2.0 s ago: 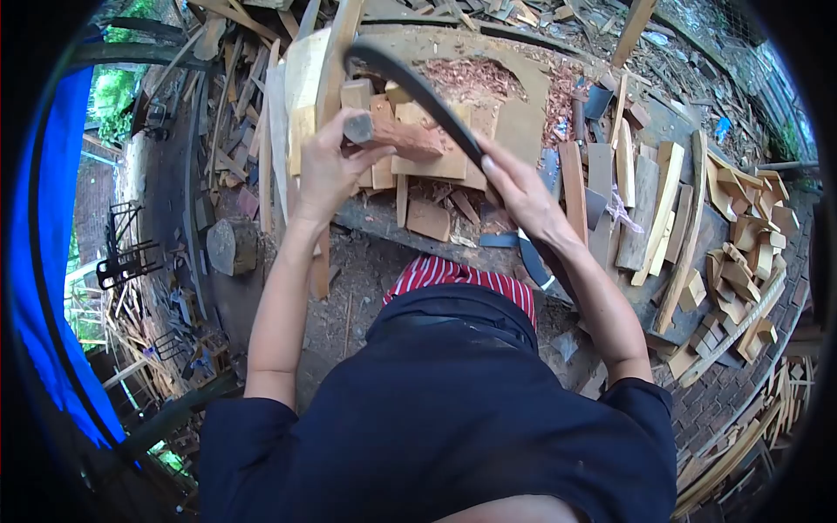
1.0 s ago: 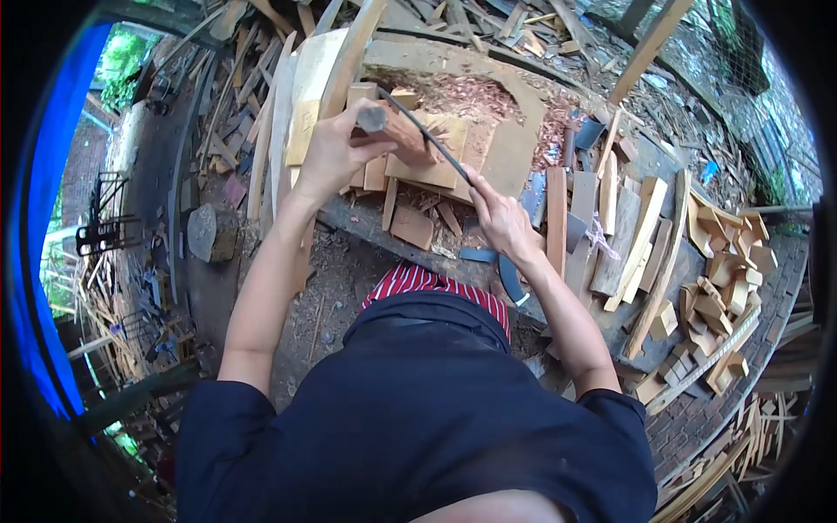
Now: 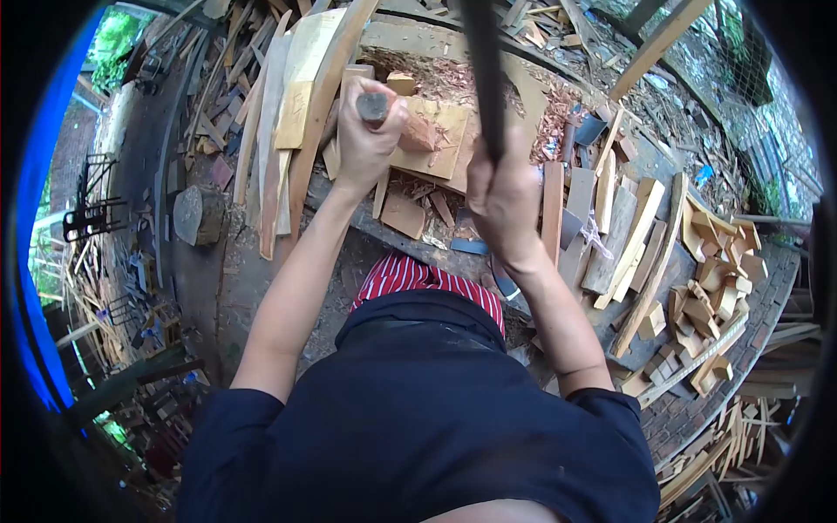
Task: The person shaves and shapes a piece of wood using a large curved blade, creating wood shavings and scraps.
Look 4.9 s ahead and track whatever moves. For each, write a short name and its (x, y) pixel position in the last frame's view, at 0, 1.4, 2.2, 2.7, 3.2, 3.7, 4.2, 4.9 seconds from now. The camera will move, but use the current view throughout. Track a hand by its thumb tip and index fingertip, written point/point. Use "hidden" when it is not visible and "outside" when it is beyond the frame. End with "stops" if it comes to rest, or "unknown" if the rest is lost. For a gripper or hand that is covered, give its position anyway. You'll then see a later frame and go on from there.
large curved dark blade: (488, 78) (450, 122) (443, 89) (452, 102) (447, 76) (455, 70) (451, 77) (453, 87)
reddish wooden stick: (403, 126) (415, 100) (427, 113) (421, 104) (418, 104) (418, 105) (424, 106) (417, 109)
left hand: (406, 102)/(387, 97) (393, 91)/(380, 75) (419, 94)/(395, 91) (410, 74)/(383, 83) (417, 81)/(382, 84) (413, 77)/(381, 82) (422, 77)/(393, 81) (408, 78)/(379, 85)
right hand: (473, 157)/(483, 152) (475, 167)/(478, 174) (477, 147)/(482, 143) (483, 159)/(487, 158) (481, 139)/(486, 135) (485, 129)/(483, 126) (484, 140)/(484, 137) (480, 149)/(480, 143)

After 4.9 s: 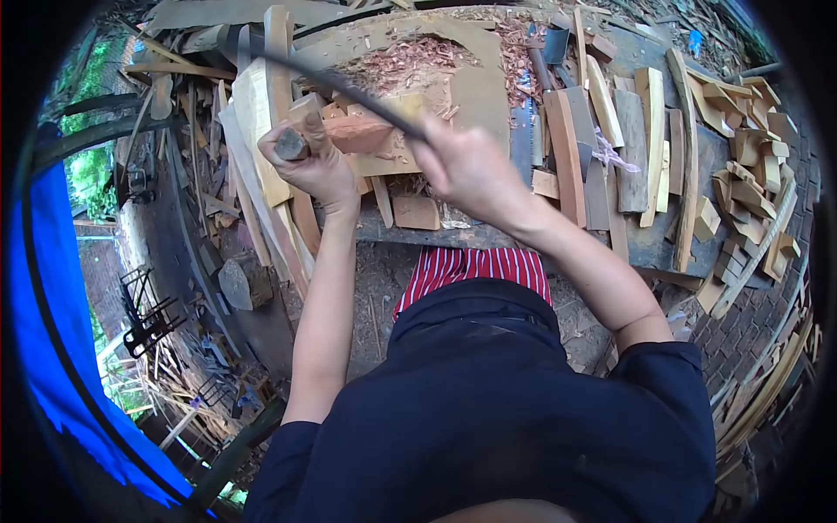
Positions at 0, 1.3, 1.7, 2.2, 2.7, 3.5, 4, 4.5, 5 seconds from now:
large curved dark blade: (356, 97) (341, 87) (380, 121) (378, 122) (381, 129) (393, 117) (361, 119) (318, 87) (377, 113)
left hand: (310, 116)/(295, 133) (303, 118)/(292, 135) (294, 114)/(285, 132) (300, 113)/(287, 134) (289, 112)/(282, 133) (296, 120)/(285, 126) (292, 114)/(286, 125) stops
right hand: (416, 143)/(417, 133) (405, 135)/(408, 125) (428, 152)/(435, 149) (427, 149)/(435, 145) (420, 147)/(423, 137) (438, 145)/(448, 143) (419, 145)/(428, 140) (377, 127)/(385, 124) (427, 142)/(437, 146)

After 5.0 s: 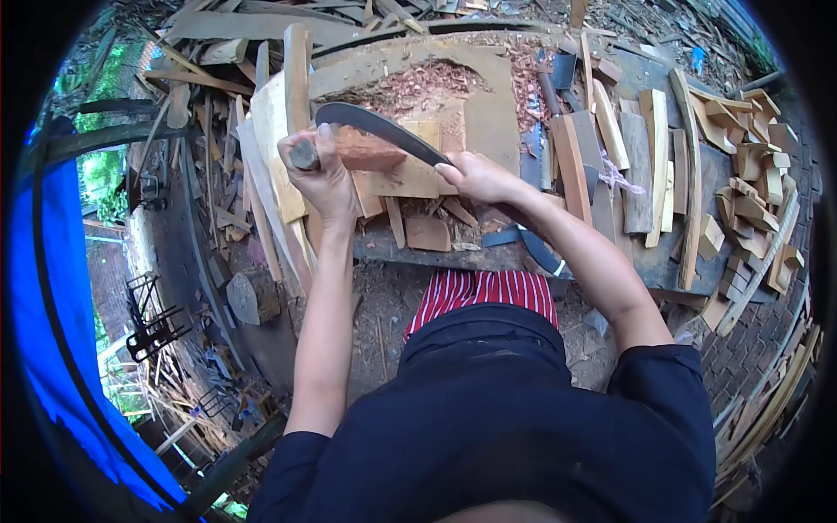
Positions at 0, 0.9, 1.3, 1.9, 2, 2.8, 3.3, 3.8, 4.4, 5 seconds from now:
large curved dark blade: (395, 135) (411, 141) (412, 129) (386, 147) (384, 144) (394, 142) (410, 146) (403, 150) (413, 152) (416, 153)
left hand: (317, 127)/(314, 140) (321, 129)/(314, 148) (313, 128)/(320, 141) (321, 125)/(323, 147) (323, 122)/(321, 141) (337, 134)/(325, 141) stops
right hand: (442, 164)/(452, 169) (452, 168)/(462, 169) (454, 168)/(461, 171) (431, 184)/(440, 180) (435, 184)/(445, 179) (437, 176)/(445, 174) (449, 183)/(456, 182) (437, 181)/(448, 180) (452, 189)/(460, 189) (451, 192)/(461, 194)

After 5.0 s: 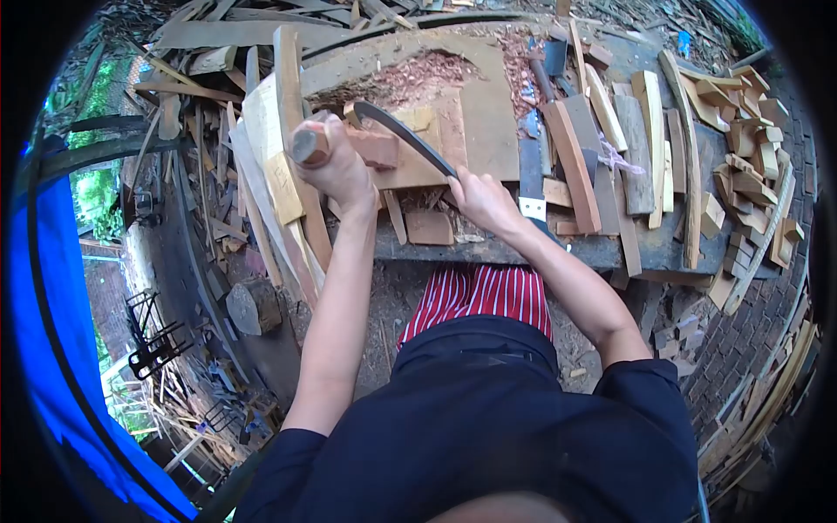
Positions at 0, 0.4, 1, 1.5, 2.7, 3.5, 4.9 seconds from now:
large curved dark blade: (415, 141) (414, 142) (419, 110) (430, 128) (389, 102) (358, 53) (339, 89)
reddish wooden stick: (358, 146) (353, 147) (341, 134) (352, 136) (359, 132) (357, 136) (342, 137)
left hand: (330, 119)/(320, 125) (328, 118)/(323, 126) (311, 131)/(289, 114) (325, 125)/(312, 114) (331, 112)/(323, 115) (332, 115)/(323, 121) (295, 118)/(305, 122)
right hand: (453, 179)/(462, 181) (443, 183)/(455, 182) (459, 161)/(464, 160) (471, 176)/(480, 180) (430, 140)/(439, 151) (410, 120)/(420, 115) (408, 149)/(413, 146)

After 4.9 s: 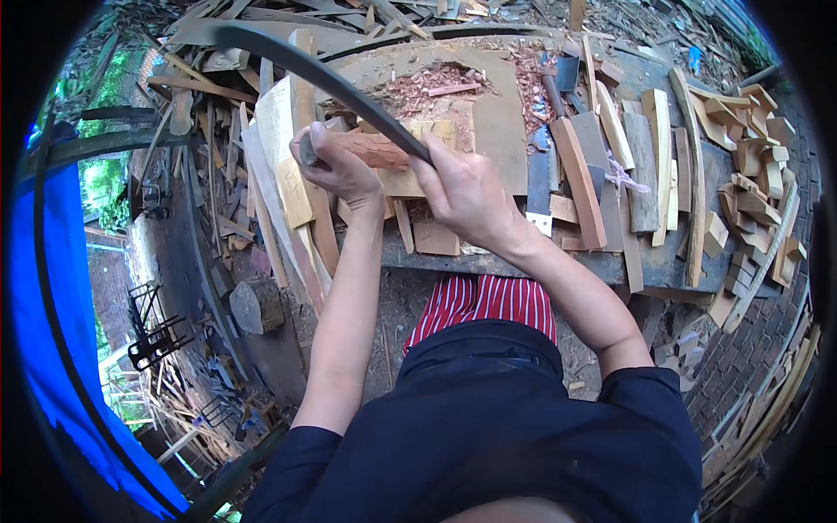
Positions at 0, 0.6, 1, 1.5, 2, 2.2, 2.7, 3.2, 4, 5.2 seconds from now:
large curved dark blade: (356, 102) (378, 74) (377, 117) (387, 120) (406, 145) (362, 81) (368, 81) (419, 138) (410, 128) (415, 144)
reddish wooden stick: (357, 149) (361, 148) (360, 148) (359, 146) (360, 147) (359, 148) (359, 151) (339, 167) (358, 142) (354, 146)
left hand: (311, 128)/(321, 132) (311, 129)/(317, 134) (313, 126)/(319, 130) (312, 122)/(324, 131) (315, 129)/(320, 135) (311, 127)/(318, 134) (311, 130)/(319, 136) (263, 155)/(284, 148) (311, 122)/(325, 125) (313, 125)/(322, 125)
right hand: (421, 165)/(427, 161) (423, 142)/(428, 138) (429, 159)/(437, 158) (429, 158)/(437, 162) (447, 178)/(459, 179) (422, 155)/(428, 148) (426, 159)/(433, 160) (456, 179)/(465, 187) stops

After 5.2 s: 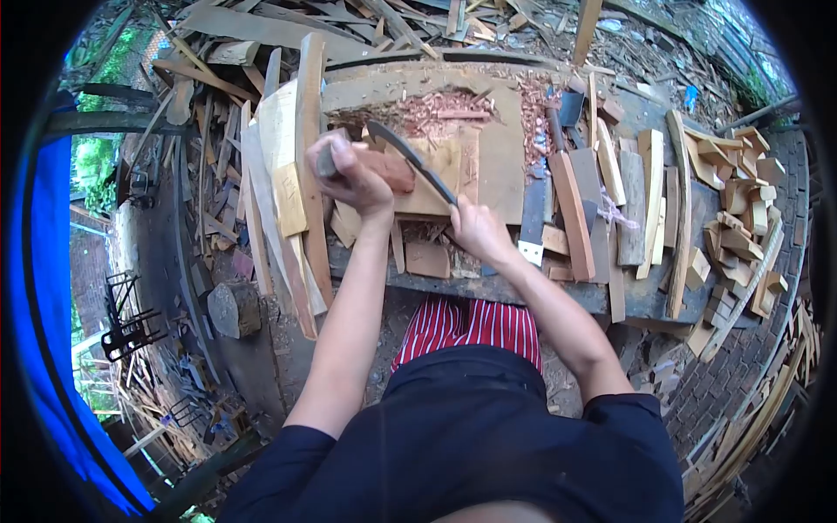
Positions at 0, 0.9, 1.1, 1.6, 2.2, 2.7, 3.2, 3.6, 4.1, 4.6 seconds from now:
large curved dark blade: (421, 166) (449, 154) (440, 168) (410, 168) (396, 144) (424, 159) (410, 164) (408, 154) (430, 170) (435, 164)
reddish wooden stick: (370, 163) (374, 168) (387, 168) (384, 172) (387, 171) (386, 169) (382, 168) (383, 172) (380, 176) (382, 186)
left hand: (333, 137)/(339, 137) (306, 140)/(336, 134) (327, 144)/(350, 137) (330, 159)/(346, 151) (339, 155)/(350, 149) (335, 154)/(344, 147) (335, 150)/(343, 144) (335, 162)/(341, 153) (317, 155)/(344, 145) (323, 169)/(348, 155)
right hand: (453, 205)/(463, 207) (478, 204)/(481, 211) (474, 214)/(481, 214) (455, 219)/(463, 212) (446, 194)/(452, 193) (451, 198)/(455, 203) (450, 214)/(463, 213) (452, 197)/(461, 194) (461, 207)/(470, 210) (459, 200)/(466, 218)

